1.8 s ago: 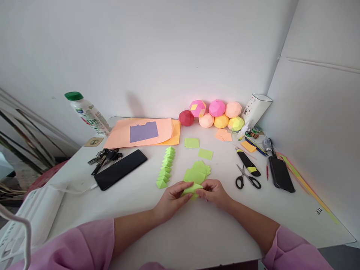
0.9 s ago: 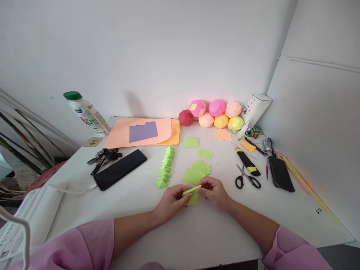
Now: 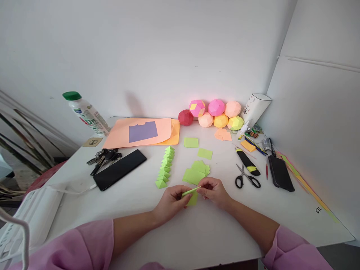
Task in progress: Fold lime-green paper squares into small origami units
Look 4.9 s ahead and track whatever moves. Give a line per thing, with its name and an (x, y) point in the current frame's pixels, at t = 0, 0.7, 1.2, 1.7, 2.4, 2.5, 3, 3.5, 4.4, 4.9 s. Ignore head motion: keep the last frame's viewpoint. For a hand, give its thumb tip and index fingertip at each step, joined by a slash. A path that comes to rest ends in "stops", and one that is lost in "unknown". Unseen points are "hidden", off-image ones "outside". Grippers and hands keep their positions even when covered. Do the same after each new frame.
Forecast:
left hand: (193, 194)/(194, 195) (193, 194)/(194, 195) (193, 194)/(194, 195) (192, 194)/(194, 194) (192, 194)/(195, 194) (192, 193)/(194, 191) (191, 192)/(190, 195) (191, 191)/(189, 196) (186, 186)/(188, 189) (190, 189)/(188, 196)
right hand: (197, 190)/(199, 190) (198, 189)/(201, 190) (198, 189)/(201, 190) (198, 189)/(198, 189) (195, 194)/(192, 192) (196, 193)/(192, 192) (195, 193)/(193, 193) (196, 193)/(193, 194) (197, 187)/(196, 189) (195, 192)/(193, 193)

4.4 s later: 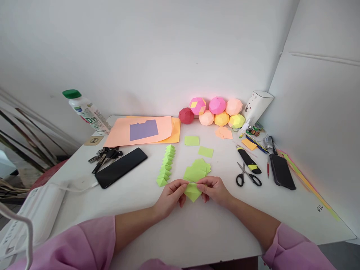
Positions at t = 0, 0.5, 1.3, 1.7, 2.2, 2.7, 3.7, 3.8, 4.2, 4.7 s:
left hand: (187, 184)/(189, 187) (191, 187)/(189, 193) (191, 188)/(190, 194) (191, 190)/(188, 195) (192, 190)/(188, 196) (189, 185)/(187, 191) (190, 188)/(188, 193) (191, 190)/(190, 192) (196, 199)/(195, 187) (189, 191)/(190, 182)
right hand: (198, 185)/(197, 187) (196, 190)/(194, 191) (196, 189)/(194, 192) (196, 191)/(195, 194) (197, 191)/(198, 193) (198, 185)/(201, 186) (197, 188)/(204, 190) (197, 188)/(203, 191) (196, 193)/(195, 191) (195, 194)/(200, 196)

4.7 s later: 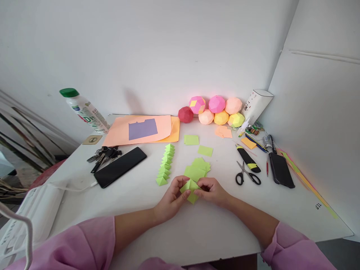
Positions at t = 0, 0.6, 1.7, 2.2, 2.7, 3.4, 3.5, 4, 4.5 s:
left hand: (189, 190)/(189, 181) (189, 193)/(196, 181) (191, 193)/(197, 186) (191, 193)/(197, 189) (191, 189)/(192, 191) (192, 190)/(193, 189) (192, 190)/(193, 189) (191, 187)/(191, 190) (188, 184)/(186, 190)
right hand: (195, 193)/(199, 195) (196, 192)/(197, 193) (197, 189)/(198, 187) (197, 188)/(197, 187) (199, 183)/(199, 187) (196, 191)/(192, 191) stops

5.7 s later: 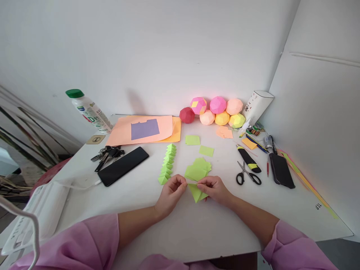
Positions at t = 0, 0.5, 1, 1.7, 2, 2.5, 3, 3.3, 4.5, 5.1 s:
left hand: (187, 182)/(185, 186) (193, 188)/(192, 192) (190, 187)/(187, 191) (186, 179)/(188, 184) (189, 181)/(189, 179) (189, 183)/(189, 176) (187, 183)/(192, 175) (190, 187)/(195, 180) stops
right hand: (198, 186)/(196, 188) (196, 190)/(195, 192) (199, 190)/(200, 191) (201, 183)/(203, 185) (198, 185)/(200, 185) (198, 186)/(198, 184) (198, 188)/(195, 185) (198, 188)/(195, 185) (196, 188)/(195, 187) (196, 188)/(194, 187)

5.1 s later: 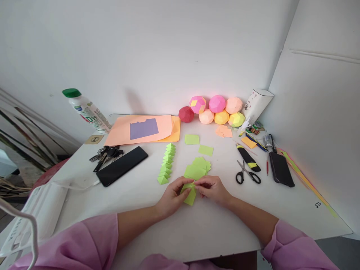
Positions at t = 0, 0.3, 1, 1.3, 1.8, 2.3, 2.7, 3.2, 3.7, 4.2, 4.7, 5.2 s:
left hand: (191, 188)/(194, 182) (191, 188)/(194, 183) (192, 188)/(193, 184) (194, 189)/(196, 187) (192, 187)/(192, 188) (192, 189)/(197, 188) (192, 189)/(196, 187) (192, 189)/(196, 188) (193, 191)/(181, 205) (193, 188)/(190, 194) (193, 191)/(181, 198) (190, 187)/(185, 198)
right hand: (196, 187)/(194, 187) (196, 188)/(194, 187) (196, 190)/(193, 189) (196, 190)/(193, 190) (196, 192)/(192, 187) (196, 189)/(193, 185) (195, 189)/(193, 190) (195, 190)/(194, 192) (195, 192)/(198, 194) (194, 192)/(196, 195) (195, 194)/(201, 197) (197, 188)/(200, 191)

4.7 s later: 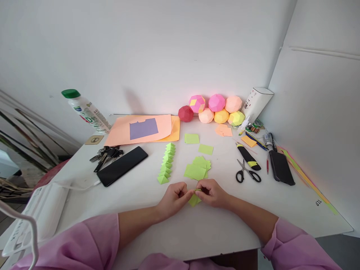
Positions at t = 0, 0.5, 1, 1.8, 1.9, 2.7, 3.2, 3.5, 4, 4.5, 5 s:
lime-green creased paper square: (194, 196) (194, 192) (194, 192) (194, 187) (193, 186) (192, 190) stops
left hand: (194, 190)/(182, 198) (190, 186)/(186, 197) (191, 186)/(191, 186) (191, 184)/(187, 180) (191, 184)/(187, 180) (193, 190)/(195, 181) (193, 190)/(195, 183) (193, 190)/(196, 182) (193, 189)/(195, 183) stops
right hand: (196, 193)/(201, 196) (197, 187)/(200, 190) (198, 185)/(198, 189) (198, 186)/(193, 181) (198, 185)/(194, 177) (198, 186)/(195, 184) stops

